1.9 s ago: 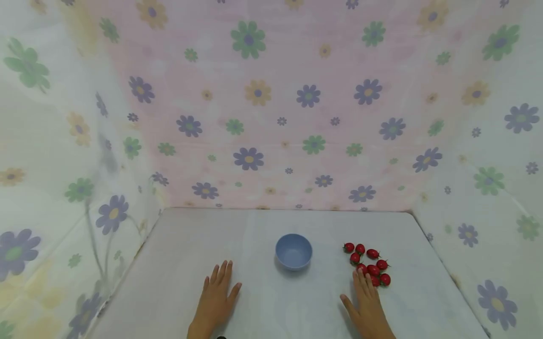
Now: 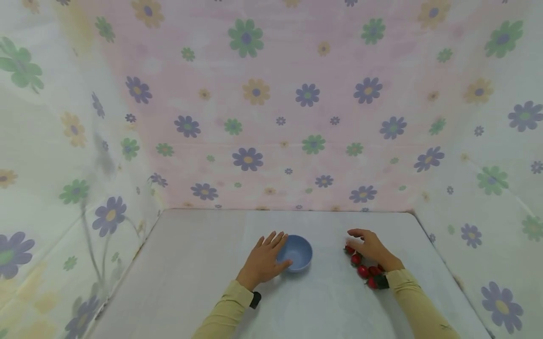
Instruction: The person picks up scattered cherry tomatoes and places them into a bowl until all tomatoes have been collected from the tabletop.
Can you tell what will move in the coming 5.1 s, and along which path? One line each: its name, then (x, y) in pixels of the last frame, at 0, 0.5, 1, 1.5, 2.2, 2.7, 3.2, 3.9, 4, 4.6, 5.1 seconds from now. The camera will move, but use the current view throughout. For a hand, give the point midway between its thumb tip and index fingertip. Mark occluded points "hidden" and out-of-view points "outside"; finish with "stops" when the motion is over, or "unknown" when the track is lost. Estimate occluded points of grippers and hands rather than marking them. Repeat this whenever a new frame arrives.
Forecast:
red cherry tomato: (349, 250) (349, 250) (347, 250) (349, 251) (347, 248) (346, 244) (346, 241) (335, 240) (333, 241) (319, 242) (310, 242)
right hand: (342, 237) (340, 243) (339, 247) (342, 252) (339, 248) (339, 245) (338, 241) (328, 241) (326, 241) (312, 244) (303, 243)

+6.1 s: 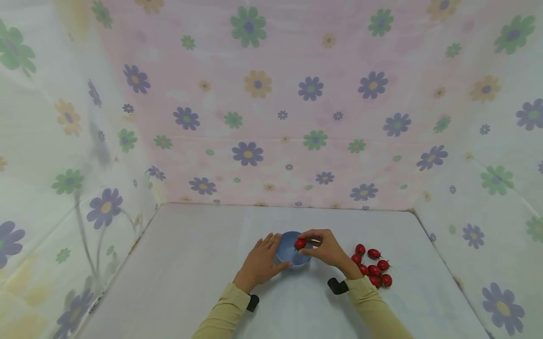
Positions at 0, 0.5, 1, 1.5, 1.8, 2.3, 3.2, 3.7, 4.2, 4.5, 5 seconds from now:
right hand: (293, 245) (290, 246) (292, 245) (297, 246) (305, 248) (320, 254) (356, 262) (353, 255) (348, 254) (348, 259) (343, 259)

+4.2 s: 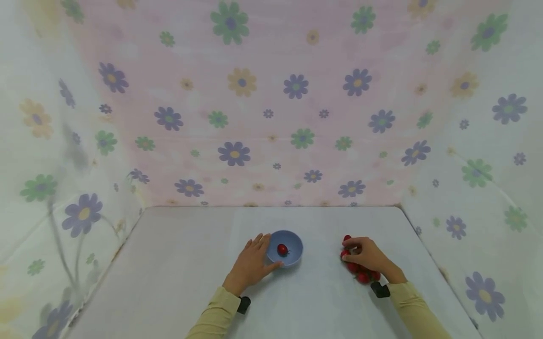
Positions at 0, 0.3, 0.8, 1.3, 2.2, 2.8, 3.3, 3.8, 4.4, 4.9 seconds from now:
red cherry tomato: (344, 254) (346, 255) (342, 255) (336, 248) (324, 243) (313, 240) (306, 239) (298, 241) stops
right hand: (337, 251) (337, 255) (333, 256) (326, 250) (316, 245) (306, 241) (298, 241) (290, 244) stops

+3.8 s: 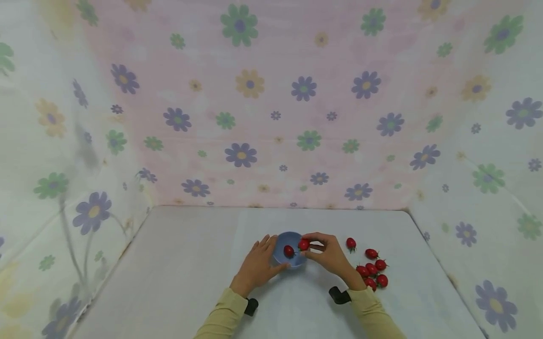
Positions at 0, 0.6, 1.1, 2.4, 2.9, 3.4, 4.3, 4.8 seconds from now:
red cherry tomato: (304, 244) (302, 246) (302, 246) (291, 257) stops
right hand: (296, 246) (295, 247) (294, 247) (300, 255) (315, 253) (333, 240) (342, 232) (340, 243)

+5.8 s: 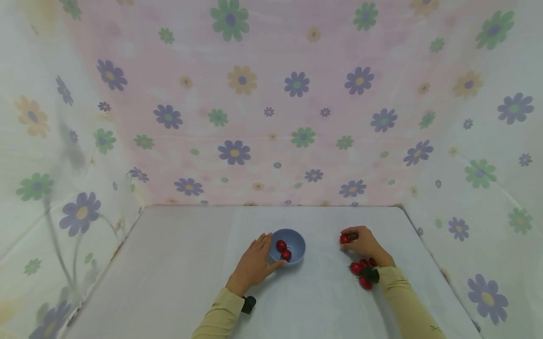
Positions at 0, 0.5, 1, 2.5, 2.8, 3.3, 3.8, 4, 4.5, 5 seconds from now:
red cherry tomato: (344, 239) (339, 237) (329, 238) (298, 238) (297, 239) (297, 241) (296, 245) (292, 256) stops
right hand: (335, 241) (331, 239) (320, 239) (291, 238) (289, 241) (289, 241) (289, 241) (290, 241) (292, 243) (297, 246)

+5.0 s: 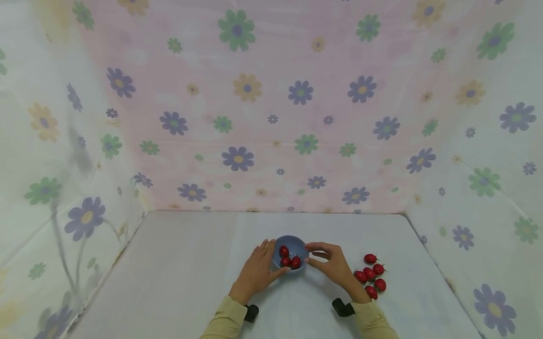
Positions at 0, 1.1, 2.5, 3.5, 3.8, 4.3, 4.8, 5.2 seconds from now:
red cherry tomato: (380, 284) hidden (379, 284) (381, 281) (379, 275) (359, 273) (335, 272) (317, 266)
right hand: (300, 253) (344, 268) (371, 282) (371, 280) (370, 274) (352, 272) (328, 271) (311, 265)

